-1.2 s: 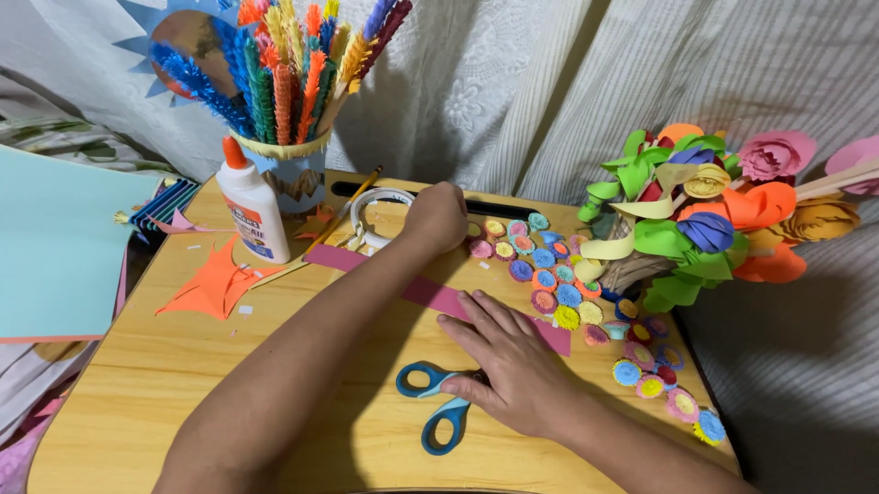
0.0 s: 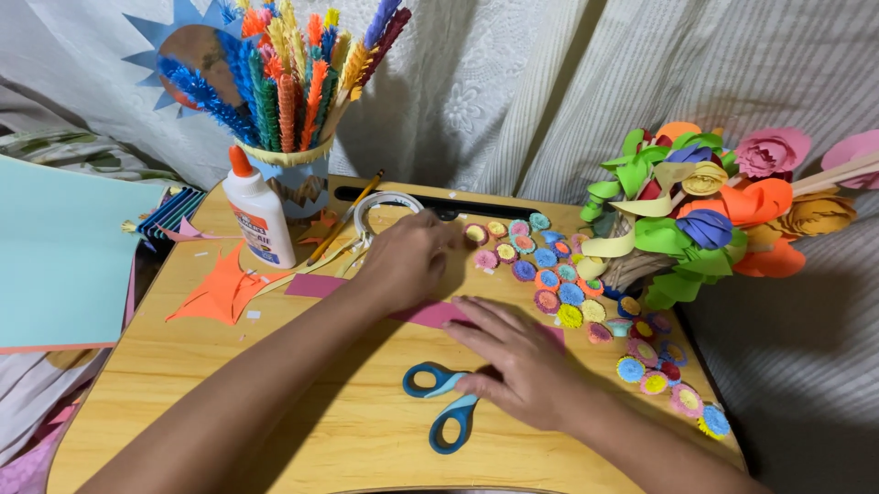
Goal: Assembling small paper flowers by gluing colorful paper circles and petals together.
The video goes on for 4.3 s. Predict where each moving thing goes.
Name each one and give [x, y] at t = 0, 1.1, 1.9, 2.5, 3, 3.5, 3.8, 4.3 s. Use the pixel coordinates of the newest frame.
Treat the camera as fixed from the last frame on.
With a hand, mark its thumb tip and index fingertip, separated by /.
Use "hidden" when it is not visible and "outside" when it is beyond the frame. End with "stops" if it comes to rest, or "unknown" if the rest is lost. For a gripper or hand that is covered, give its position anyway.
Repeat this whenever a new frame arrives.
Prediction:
pink paper strip: [426, 312] [415, 322] [397, 322] stops
small pink paper flower with yellow center: [475, 233] [475, 233] [475, 233] [474, 234] [454, 228] [405, 266] stops
left hand: [432, 256]/[459, 244] [390, 323]/[391, 318] [379, 317]/[379, 308] [376, 320]/[376, 309] [395, 293]/[393, 280] [412, 285]/[406, 257] [412, 285]/[406, 261] [408, 287]/[403, 265]
right hand: [456, 384]/[445, 325] [513, 322]/[493, 300] [506, 234]/[471, 223] [483, 246]/[472, 236] [470, 228]/[461, 203] [425, 272]/[420, 243] [425, 282]/[425, 244] [426, 289]/[427, 255]

